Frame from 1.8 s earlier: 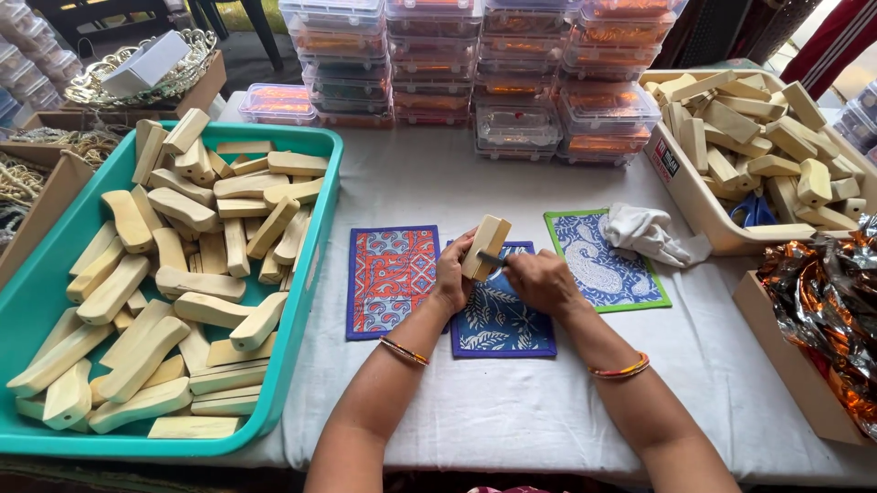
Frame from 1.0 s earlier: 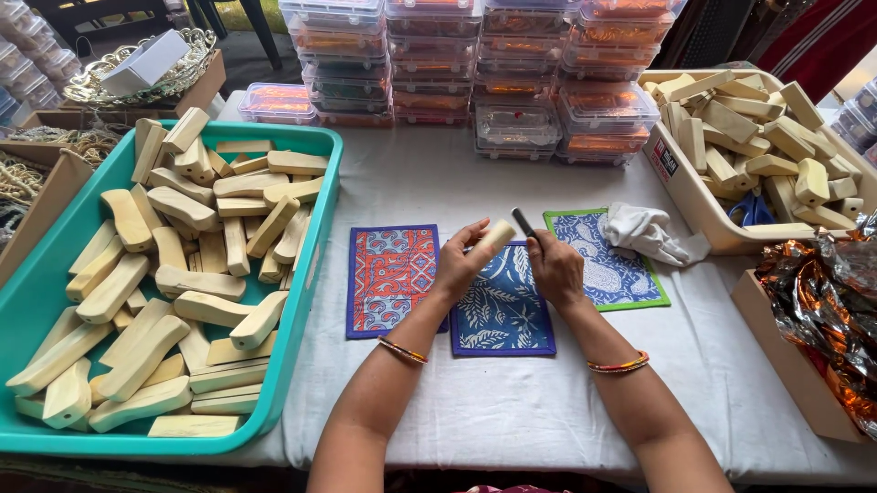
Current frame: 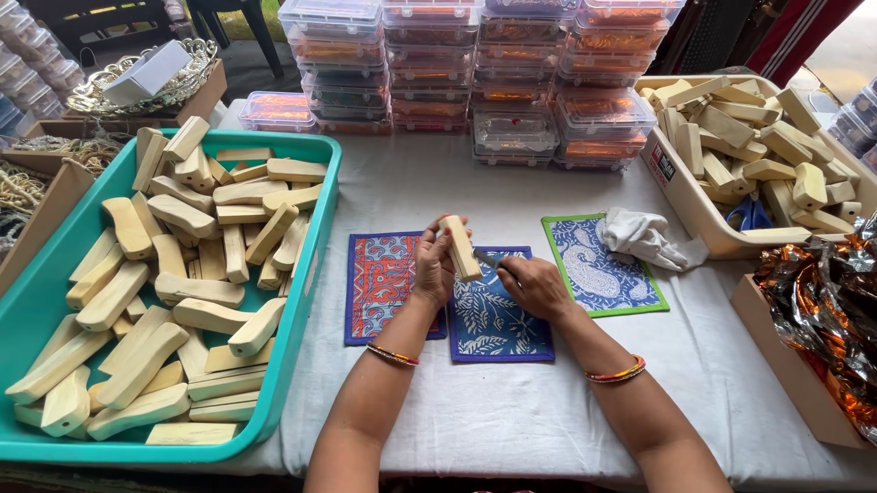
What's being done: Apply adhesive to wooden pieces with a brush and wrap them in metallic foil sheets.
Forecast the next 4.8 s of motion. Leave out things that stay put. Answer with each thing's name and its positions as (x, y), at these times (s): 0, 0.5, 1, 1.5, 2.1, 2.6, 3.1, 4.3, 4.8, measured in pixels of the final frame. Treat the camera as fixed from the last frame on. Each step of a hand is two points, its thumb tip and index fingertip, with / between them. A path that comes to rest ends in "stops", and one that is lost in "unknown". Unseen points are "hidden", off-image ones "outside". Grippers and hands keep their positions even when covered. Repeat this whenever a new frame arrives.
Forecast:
pale wooden handle piece: (460, 248) (476, 261) (476, 266) (474, 263) (472, 265) (471, 262) (471, 264) (493, 272) (504, 267)
flat grey metal tool: (489, 260) (477, 278) (488, 249) (486, 249) (491, 246) (479, 268) (475, 279) (526, 252) (526, 252)
left hand: (448, 229)/(447, 214) (469, 236)/(477, 217) (471, 241)/(485, 221) (460, 237)/(479, 220) (466, 242)/(481, 222) (457, 236)/(475, 219) (458, 238)/(477, 221) (486, 284)/(494, 254) (499, 279)/(495, 257)
right hand: (499, 271)/(503, 267) (490, 286)/(501, 281) (502, 262)/(508, 264) (496, 262)/(504, 265) (499, 259)/(508, 256) (490, 276)/(499, 277) (486, 288)/(499, 287) (505, 289)/(502, 258) (555, 246)/(571, 216)

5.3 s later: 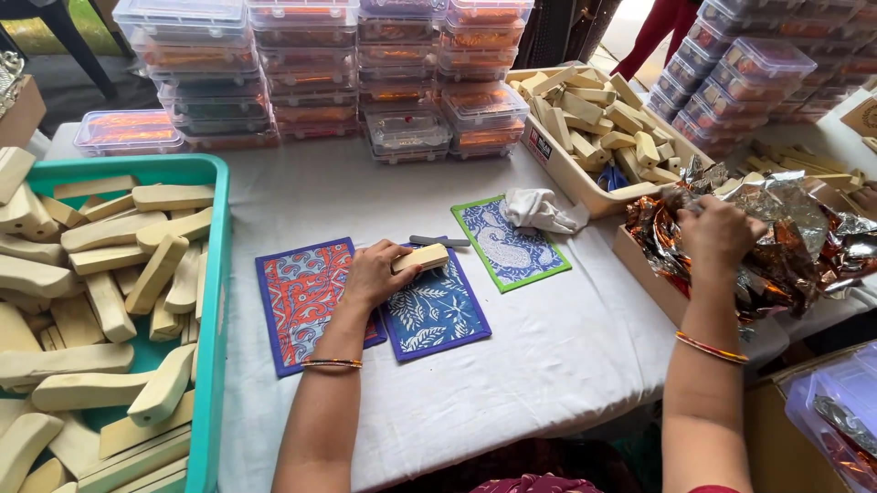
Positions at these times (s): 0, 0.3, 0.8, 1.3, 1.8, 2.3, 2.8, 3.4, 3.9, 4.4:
pale wooden handle piece: (421, 259) (421, 257) (419, 255) (316, 217) (334, 212) (426, 265) (435, 264) stops
copper and silver foil sheet: hidden (712, 199) (683, 169) (397, 235) (396, 280) (448, 247) (428, 238) (424, 245) (427, 237) (428, 239)
left hand: (419, 269)/(408, 251) (420, 266)/(409, 249) (417, 264)/(405, 248) (318, 221)/(307, 217) (334, 219)/(322, 212) (423, 275)/(415, 257) (434, 280)/(425, 255) (428, 279)/(426, 259) (429, 274)/(422, 256) (427, 276)/(415, 265)
right hand: (688, 211)/(702, 217) (704, 205)/(724, 200) (690, 173)/(702, 177) (422, 300)/(411, 296) (435, 344)/(428, 341) (433, 299)/(442, 297) (454, 290)/(446, 237) (444, 283)/(436, 258) (444, 285)/(441, 252) (451, 308)/(448, 297)

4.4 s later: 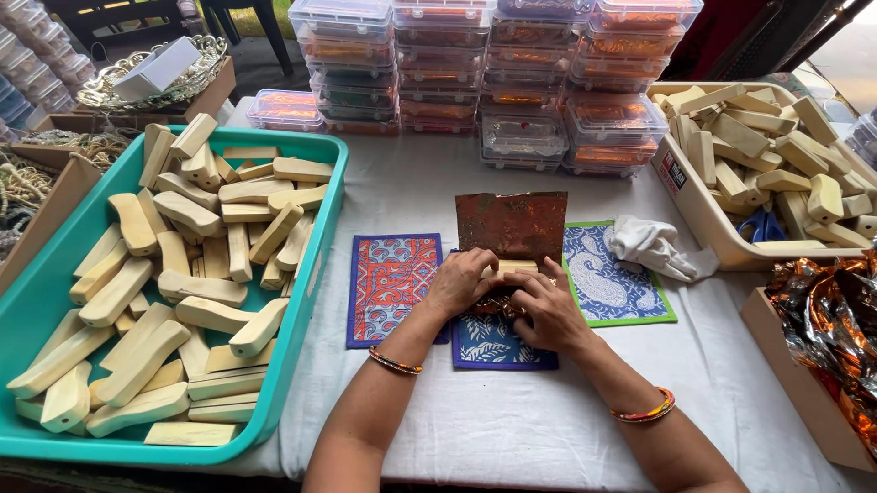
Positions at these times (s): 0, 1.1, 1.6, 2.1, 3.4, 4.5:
copper and silver foil sheet: (511, 244) (514, 258) (509, 258) (507, 259) (504, 264) (500, 265)
left hand: (501, 280)/(492, 266) (483, 272)/(485, 266) (481, 264)/(479, 243) (476, 262)/(478, 243) (517, 307)/(505, 287) (516, 299)/(507, 297)
right hand: (519, 318)/(518, 306) (530, 283)/(531, 276) (527, 286)/(533, 282) (526, 287)/(534, 283) (531, 274)/(518, 261) (519, 302)/(517, 295)

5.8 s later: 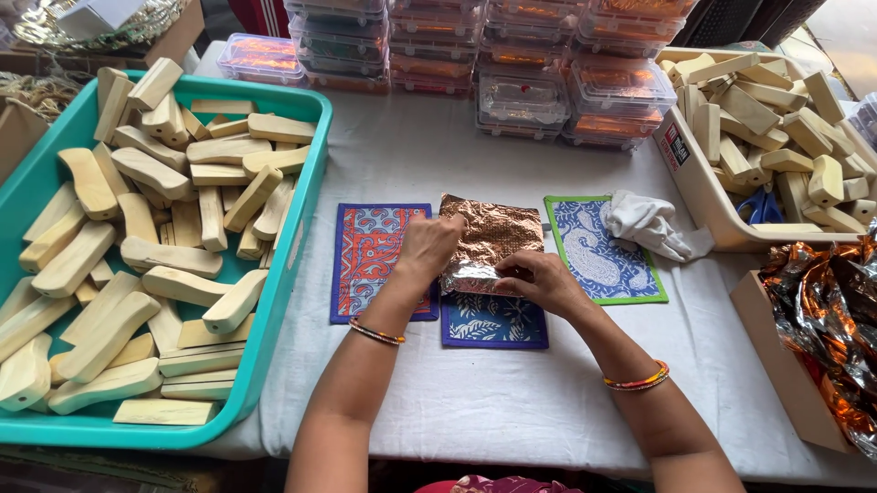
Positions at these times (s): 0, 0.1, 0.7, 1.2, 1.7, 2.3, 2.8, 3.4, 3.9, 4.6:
copper and silver foil sheet: (492, 244) (494, 244) (496, 239) (492, 242) (490, 251) (497, 252) (494, 247) (504, 260) (509, 277) (501, 273)
left hand: (455, 222)/(443, 237) (473, 224)/(454, 224) (484, 292)/(494, 267) (487, 299)/(490, 273) (490, 296)/(487, 273) (490, 299)/(482, 271) (493, 283)/(478, 263) (501, 284)/(497, 259) (493, 300)/(494, 276) (501, 286)/(497, 254)
right hand: (498, 286)/(499, 272) (499, 286)/(501, 272) (505, 273)/(507, 269) (498, 297)/(503, 279) (506, 286)/(504, 274) (507, 291)/(510, 275) (512, 271)/(510, 270) (508, 291)/(508, 266) (530, 257)/(514, 262) (507, 266)/(507, 261)

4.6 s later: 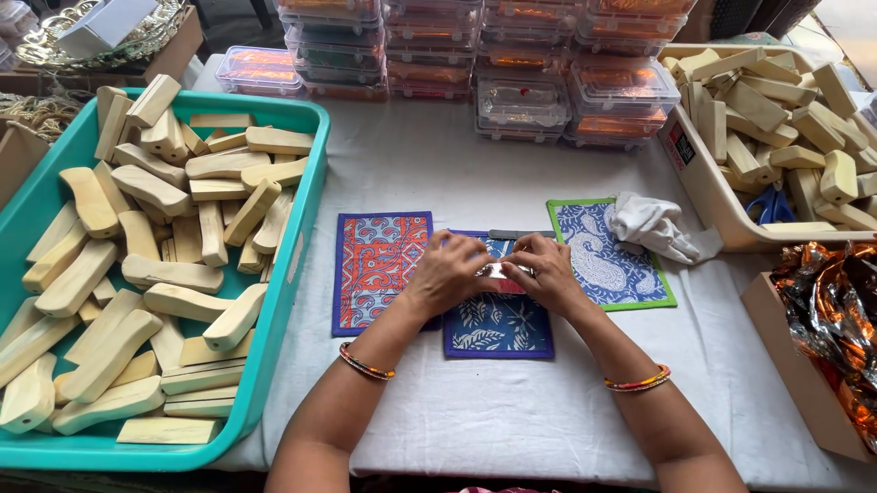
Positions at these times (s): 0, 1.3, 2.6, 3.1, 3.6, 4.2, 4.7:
copper and silver foil sheet: (497, 275) (512, 267) (517, 261) (510, 260) (518, 252) (518, 254) (531, 256)
left hand: (497, 289)/(492, 257) (487, 283)/(505, 254) (485, 266)/(513, 245) (487, 266)/(494, 246) (500, 278)/(497, 257) (505, 281)/(500, 238) (510, 282)/(519, 252)
right hand: (504, 268)/(503, 263) (511, 284)/(517, 256) (508, 285)/(519, 246) (507, 276)/(525, 259) (522, 271)/(561, 244) (517, 276)/(539, 259) (526, 270)/(556, 239)

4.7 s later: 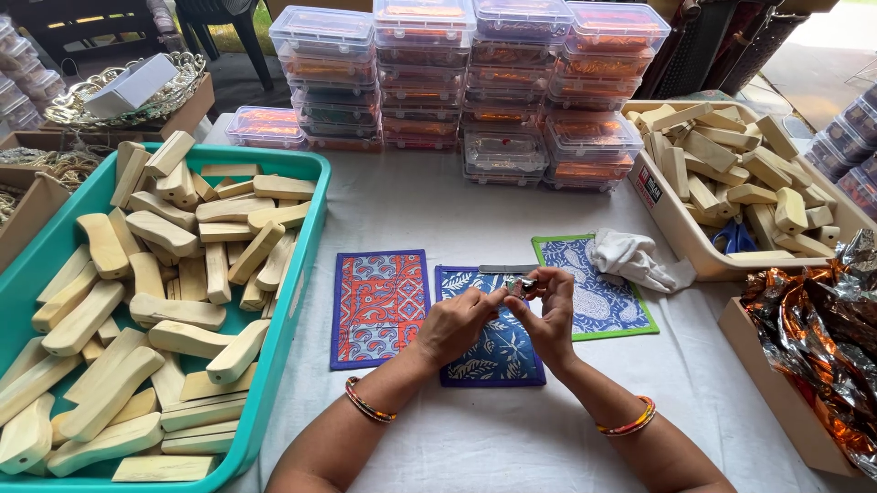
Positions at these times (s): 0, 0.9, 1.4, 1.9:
copper and silver foil sheet: (515, 289) (503, 290) (479, 285) (472, 278)
left hand: (497, 314)/(505, 286) (494, 312)/(499, 282) (481, 291)/(458, 249) (456, 275)/(437, 261)
right hand: (511, 302)/(537, 273) (505, 303)/(508, 291) (487, 331)/(506, 302) (487, 326)/(514, 280)

